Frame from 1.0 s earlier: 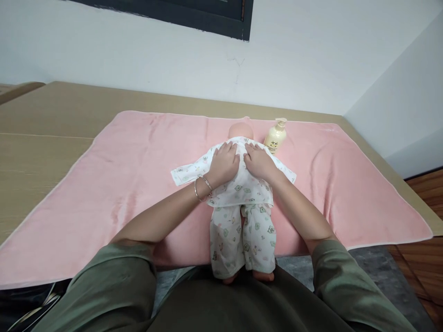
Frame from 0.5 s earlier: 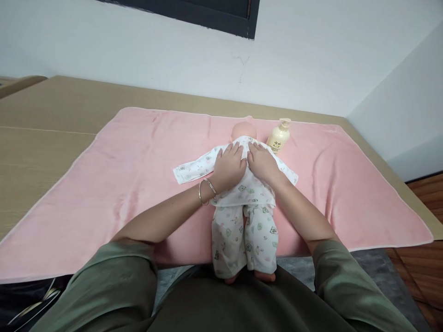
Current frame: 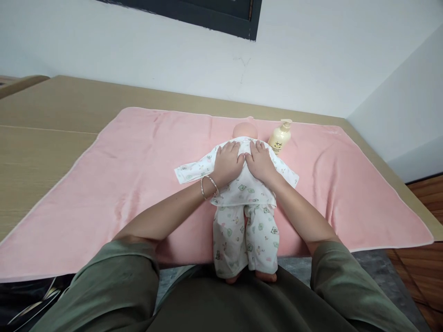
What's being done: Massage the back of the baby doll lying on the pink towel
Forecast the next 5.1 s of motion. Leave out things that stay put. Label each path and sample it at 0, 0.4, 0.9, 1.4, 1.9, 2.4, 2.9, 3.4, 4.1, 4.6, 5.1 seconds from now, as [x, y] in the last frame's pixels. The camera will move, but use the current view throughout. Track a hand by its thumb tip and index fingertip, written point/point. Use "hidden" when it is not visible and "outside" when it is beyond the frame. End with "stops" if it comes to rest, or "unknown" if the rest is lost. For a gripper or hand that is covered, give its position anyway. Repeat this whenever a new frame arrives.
left hand: [240, 154]/[240, 145] [242, 157]/[241, 147] [241, 156]/[239, 147] [239, 153]/[239, 149] [241, 158]/[243, 154] [242, 156]/[241, 147] [241, 155]/[241, 147] [244, 161]/[241, 149] [242, 159]/[241, 148] [240, 155]/[240, 145] [242, 160]/[243, 147]
right hand: [247, 153]/[250, 142] [247, 154]/[248, 141] [248, 156]/[245, 146] [247, 160]/[244, 152] [248, 161]/[244, 150] [248, 155]/[248, 143] [247, 156]/[251, 145] [249, 152]/[251, 142] [247, 156]/[249, 143] stops

